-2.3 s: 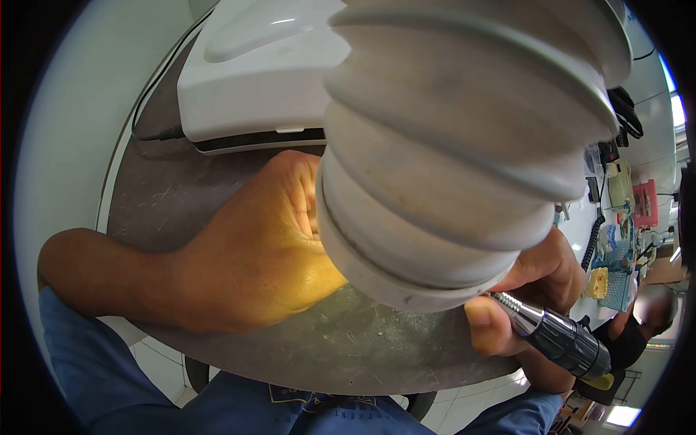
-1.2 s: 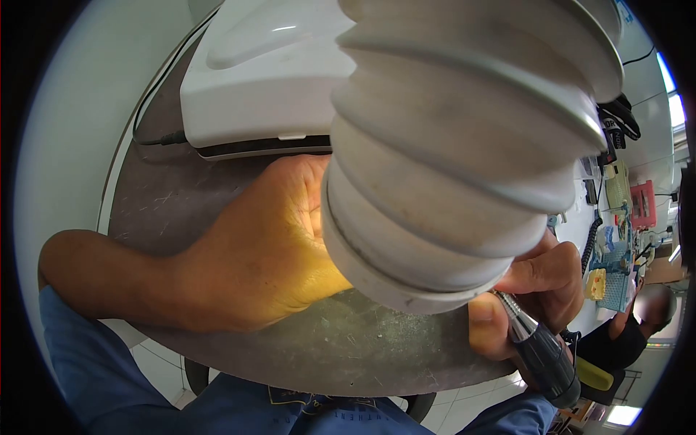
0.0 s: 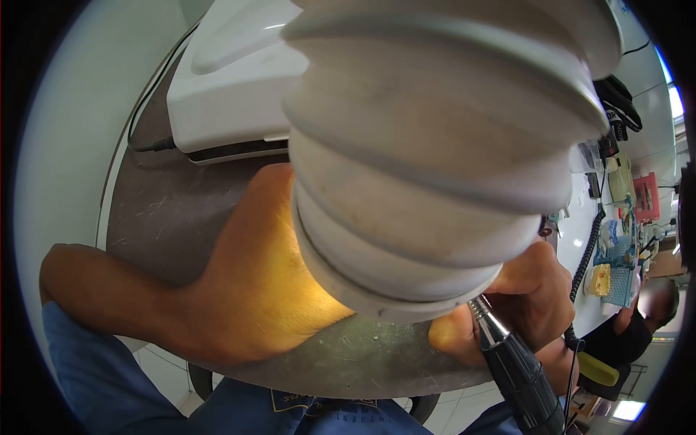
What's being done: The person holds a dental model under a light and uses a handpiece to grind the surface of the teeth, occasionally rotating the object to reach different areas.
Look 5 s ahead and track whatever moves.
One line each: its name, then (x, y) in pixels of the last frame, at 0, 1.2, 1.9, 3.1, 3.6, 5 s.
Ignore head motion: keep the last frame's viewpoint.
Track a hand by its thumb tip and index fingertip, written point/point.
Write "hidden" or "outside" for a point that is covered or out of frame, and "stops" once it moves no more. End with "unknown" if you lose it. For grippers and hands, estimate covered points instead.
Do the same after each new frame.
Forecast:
right hand: (424, 326)/(453, 249) (422, 327)/(451, 263) (425, 334)/(457, 264) (415, 336)/(451, 259) (417, 344)/(460, 253) (423, 330)/(474, 271)

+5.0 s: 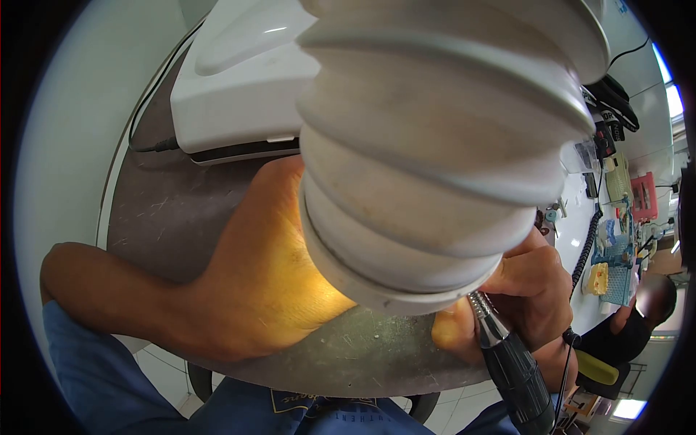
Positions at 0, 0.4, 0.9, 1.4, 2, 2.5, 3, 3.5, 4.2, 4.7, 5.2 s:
black and silver dental handpiece: (505, 357) (498, 357) (501, 354) (502, 353) (510, 348) (507, 350) (512, 347) (515, 350) (518, 355) (508, 355) (508, 356)
right hand: (421, 328)/(470, 270) (418, 331)/(463, 276) (421, 321)/(465, 270) (421, 327)/(461, 267) (430, 319)/(464, 257) (424, 327)/(458, 262) (435, 317)/(463, 253) (434, 319)/(466, 263) (444, 320)/(487, 271) (423, 327)/(465, 274) (424, 328)/(468, 272)

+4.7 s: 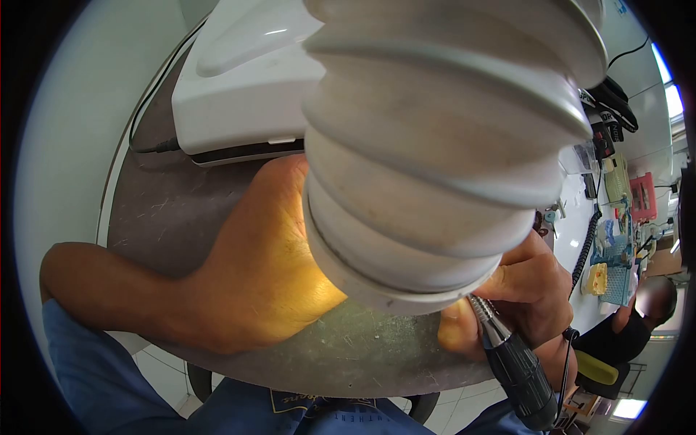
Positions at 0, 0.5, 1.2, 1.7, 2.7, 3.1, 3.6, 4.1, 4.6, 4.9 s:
right hand: (423, 328)/(465, 275) (424, 329)/(469, 273) (423, 322)/(470, 268) (422, 328)/(468, 272) (416, 333)/(466, 272) (418, 336)/(464, 277) (423, 328)/(466, 267) (434, 318)/(473, 283) (428, 324)/(468, 293) (418, 324)/(462, 288)

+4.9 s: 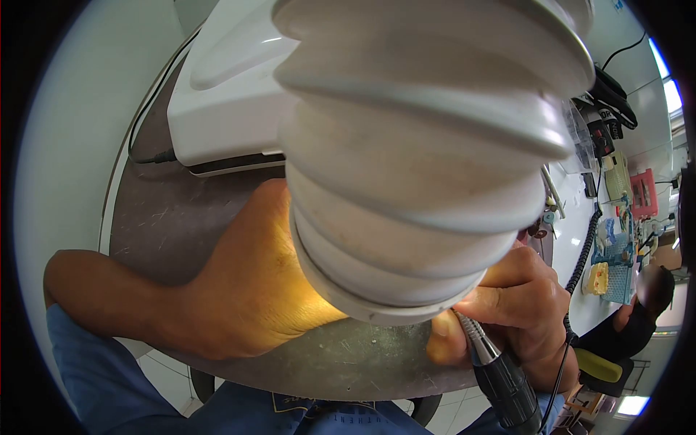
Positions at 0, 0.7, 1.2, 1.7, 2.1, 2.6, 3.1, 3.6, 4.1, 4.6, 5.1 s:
black and silver dental handpiece: (497, 373) (491, 375) (489, 375) (491, 373) (484, 376) (488, 376) (530, 343) (527, 343) (518, 355) (489, 376) (498, 366)
left hand: (415, 301)/(405, 223) (421, 310)/(407, 233) (417, 305)/(410, 237) (414, 303)/(401, 218) (416, 305)/(398, 207) (407, 288)/(384, 200) (394, 291)/(389, 230) (395, 279)/(390, 231) (392, 293)/(379, 221) (380, 287)/(360, 210) (380, 294)/(368, 235)
right hand: (415, 330)/(456, 296) (412, 316)/(437, 284) (416, 320)/(434, 276) (407, 315)/(440, 286) (406, 312)/(441, 284) (426, 324)/(429, 285) (465, 305)/(505, 258) (454, 289)/(497, 253) (452, 311)/(492, 271) (415, 336)/(443, 300) (440, 312)/(454, 269)

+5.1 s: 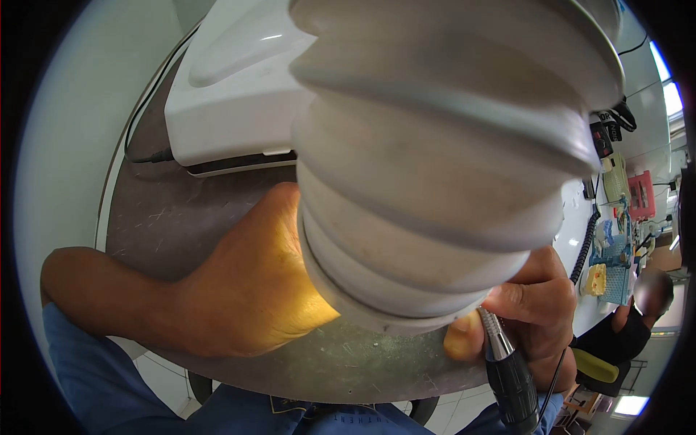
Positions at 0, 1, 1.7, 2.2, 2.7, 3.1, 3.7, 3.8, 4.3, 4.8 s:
black and silver dental handpiece: (506, 368) (498, 375) stops
left hand: (387, 297)/(374, 236) (370, 296)/(375, 264) (387, 292)/(386, 260) (375, 299)/(376, 268) (380, 304)/(375, 270) (395, 304)/(378, 258) (380, 289)/(381, 258) (379, 291)/(384, 259) (361, 286)/(379, 266) (368, 294)/(378, 268)
right hand: (448, 315)/(462, 271) (434, 336)/(453, 294) (430, 335)/(450, 294) (427, 338)/(449, 298) (425, 337)/(449, 298) (422, 335)/(448, 298) (424, 337)/(452, 301) stops

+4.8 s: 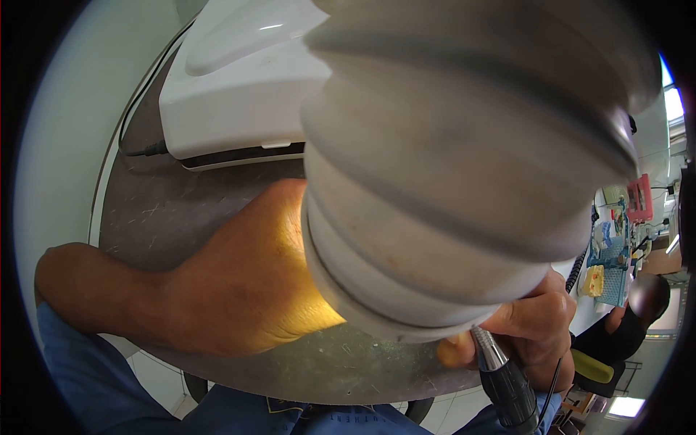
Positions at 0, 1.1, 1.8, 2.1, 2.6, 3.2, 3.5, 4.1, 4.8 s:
black and silver dental handpiece: (500, 378) (501, 379) (505, 380) (525, 368) (521, 371) (526, 345) (521, 344) (530, 348) (536, 354)
left hand: (367, 295)/(378, 268) (377, 299)/(388, 262) (395, 314)/(391, 254) (399, 318)/(392, 252) (422, 312)/(412, 251) (408, 282)/(404, 215) (425, 316)/(417, 234) (416, 300)/(403, 227) (395, 271)/(404, 212)
right hand: (426, 340)/(458, 305) (426, 336)/(463, 302) (444, 337)/(463, 296) (461, 327)/(503, 289) (447, 329)/(498, 303) (456, 301)/(499, 260) (455, 295)/(497, 260) (461, 302)/(510, 263) (458, 315)/(506, 270)

